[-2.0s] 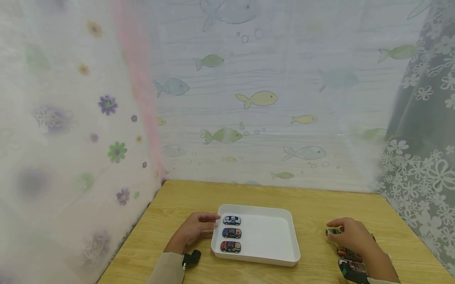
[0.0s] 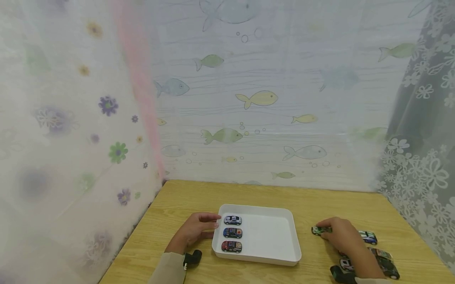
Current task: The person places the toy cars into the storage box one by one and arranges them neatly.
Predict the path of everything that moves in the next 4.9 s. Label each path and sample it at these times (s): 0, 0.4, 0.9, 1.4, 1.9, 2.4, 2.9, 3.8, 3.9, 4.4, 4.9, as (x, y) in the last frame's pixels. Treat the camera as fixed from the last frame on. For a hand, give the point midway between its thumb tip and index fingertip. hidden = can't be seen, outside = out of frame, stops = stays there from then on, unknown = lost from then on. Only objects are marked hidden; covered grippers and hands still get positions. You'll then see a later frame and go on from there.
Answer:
green toy car: (321, 230) (318, 229) (302, 217) (289, 210) (276, 209) (265, 212) (260, 218) (258, 222) stops
right hand: (317, 231) (314, 228) (299, 217) (285, 210) (273, 209) (262, 212) (258, 217) (258, 221) (257, 221) (256, 220) (263, 219)

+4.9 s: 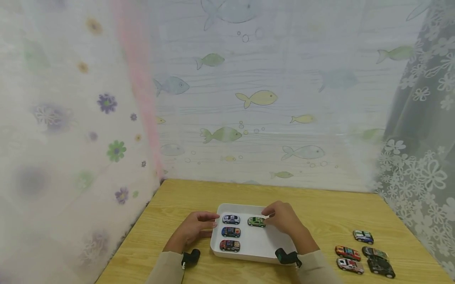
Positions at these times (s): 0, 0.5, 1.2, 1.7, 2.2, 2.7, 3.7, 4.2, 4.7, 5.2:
red and orange toy car: (348, 252) (348, 252) (348, 252) (348, 252) (348, 252) (347, 252) (340, 251) (338, 250) (332, 248) (321, 246)
right hand: (262, 218) (281, 218) (316, 230) (332, 241) (340, 250) (342, 252) (337, 252) (334, 251) (329, 250) (319, 247)

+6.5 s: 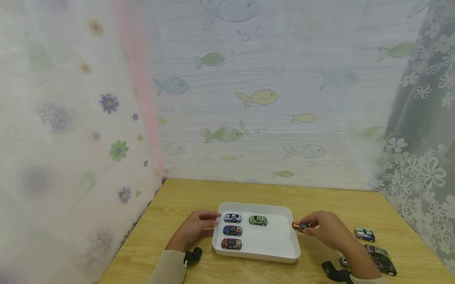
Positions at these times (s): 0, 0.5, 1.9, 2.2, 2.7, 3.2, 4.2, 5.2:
red and orange toy car: (301, 226) (288, 222) (267, 230) (266, 233) (265, 234) (262, 234) (259, 234) (258, 233)
right hand: (299, 227) (286, 222) (265, 230) (264, 232) (263, 233) (261, 233) (260, 234) (265, 232)

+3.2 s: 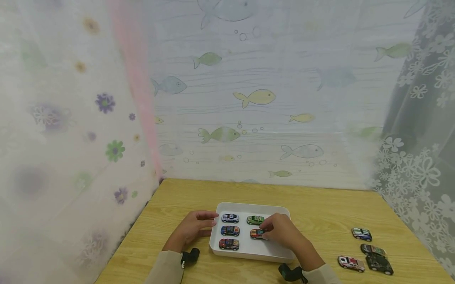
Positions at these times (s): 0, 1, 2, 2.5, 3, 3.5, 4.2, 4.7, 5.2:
right hand: (259, 233) (258, 234) (262, 232) (278, 232) (299, 239) (313, 243) (335, 257) (340, 264) (338, 264)

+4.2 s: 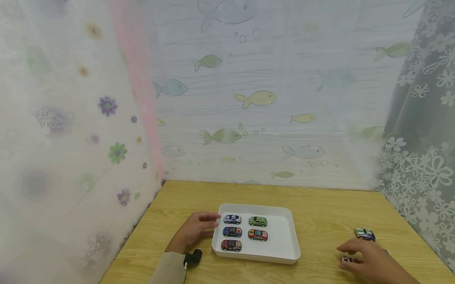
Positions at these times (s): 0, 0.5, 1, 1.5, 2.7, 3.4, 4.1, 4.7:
white and red toy car: (353, 263) (353, 262) (350, 263) (341, 261) (326, 257) (318, 255) (308, 242) (297, 236)
right hand: (338, 258) (344, 265) (342, 265) (335, 262) (319, 259) (313, 256) (302, 243) (292, 238)

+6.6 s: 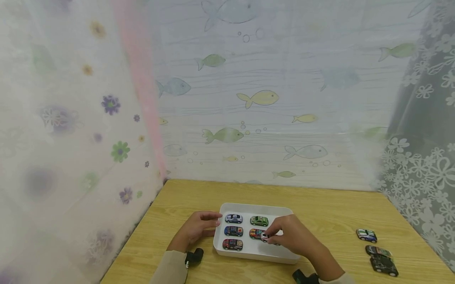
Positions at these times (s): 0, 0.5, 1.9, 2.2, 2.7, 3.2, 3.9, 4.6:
white and red toy car: (269, 237) (265, 243) (258, 248) stops
right hand: (264, 238) (259, 244) (252, 250) (252, 250) (253, 247) (276, 231) (315, 219) (354, 218)

